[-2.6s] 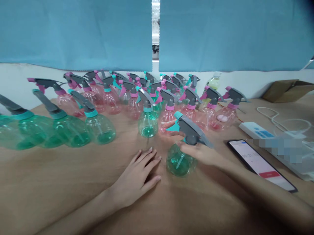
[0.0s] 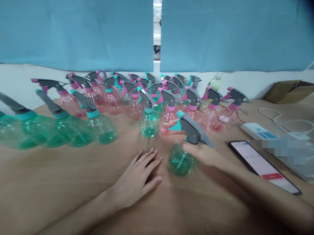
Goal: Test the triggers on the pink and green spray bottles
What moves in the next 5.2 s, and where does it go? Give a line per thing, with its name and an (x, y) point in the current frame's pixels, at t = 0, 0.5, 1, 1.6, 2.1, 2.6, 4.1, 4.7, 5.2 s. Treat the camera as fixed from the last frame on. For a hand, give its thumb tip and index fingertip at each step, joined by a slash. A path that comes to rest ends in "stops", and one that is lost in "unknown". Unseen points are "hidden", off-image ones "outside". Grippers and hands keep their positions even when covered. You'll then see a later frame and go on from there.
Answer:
right hand: (182, 144)/(172, 126) (181, 144)/(170, 124) (181, 143)/(171, 124) (180, 143)/(169, 124) (181, 144)/(170, 123) (182, 145)/(170, 129) (180, 143)/(170, 123) (172, 140)/(181, 127) (185, 161)/(190, 141)

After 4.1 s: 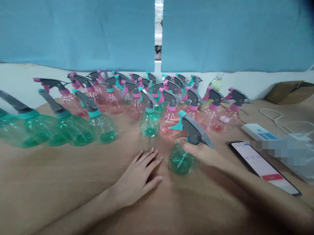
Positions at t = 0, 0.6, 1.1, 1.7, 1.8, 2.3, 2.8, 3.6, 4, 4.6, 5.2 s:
green spray bottle: (185, 153) (186, 153) (186, 148) (134, 138) (127, 134) (126, 125) (125, 120) stops
green spray bottle: (150, 118) (150, 118) (150, 118) (150, 118) (150, 118) (150, 118) (150, 118) (148, 121) (159, 144) (189, 165) (189, 161)
left hand: (162, 178)/(163, 159) (162, 178)/(163, 159) (162, 177)/(163, 159) (117, 181)/(124, 168) (114, 181)/(120, 167) (118, 184)/(124, 168) (110, 177)/(117, 164) (121, 170)/(126, 159) (147, 167)/(140, 145) (184, 190)/(179, 150) (181, 187)/(178, 150)
right hand: (181, 143)/(171, 123) (173, 140)/(182, 127) (186, 161)/(191, 141) (126, 151)/(139, 134) (119, 144)/(131, 129) (118, 130)/(131, 116) (141, 131)/(145, 125) (142, 125)/(154, 116) (154, 153)/(163, 136) (189, 176)/(185, 143) (178, 148)/(175, 135)

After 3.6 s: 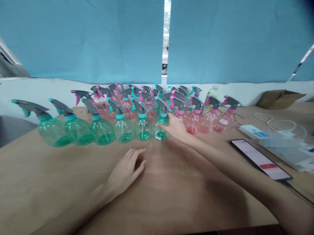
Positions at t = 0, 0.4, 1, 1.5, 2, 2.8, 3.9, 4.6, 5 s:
green spray bottle: (162, 121) (175, 137) (202, 151) (201, 149) (193, 137) (194, 133) (195, 135) stops
left hand: (144, 161)/(146, 153) (164, 159)/(157, 141) (197, 175)/(191, 144) (194, 173)/(189, 145) (175, 161)/(171, 146) stops
right hand: (158, 124)/(166, 118) (172, 143)/(177, 132) (203, 154)/(197, 133) (192, 137)/(188, 129) (189, 128)/(180, 122) (191, 126)/(187, 123) (189, 127)/(187, 125) (189, 129)/(187, 128) unknown

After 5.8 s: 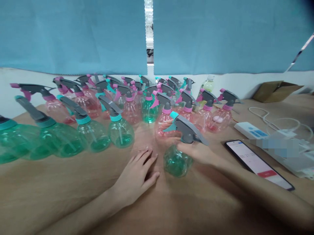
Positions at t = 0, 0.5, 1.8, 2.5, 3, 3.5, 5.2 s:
right hand: (175, 144)/(161, 128) (174, 144)/(164, 132) (175, 142)/(166, 132) (175, 139)/(175, 136) (176, 142)/(164, 132) (178, 142)/(168, 133) (177, 143)/(166, 138)

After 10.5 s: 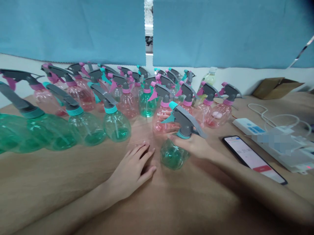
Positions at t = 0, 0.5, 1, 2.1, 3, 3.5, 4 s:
green spray bottle: (177, 146) (176, 146) (176, 145) (176, 145) (176, 144) (176, 144) (141, 125)
left hand: (155, 168)/(154, 150) (155, 167)/(155, 150) (155, 168)/(154, 150) (155, 168)/(154, 150) (155, 167)/(155, 150) (153, 169)/(152, 152) (127, 177)/(131, 160)

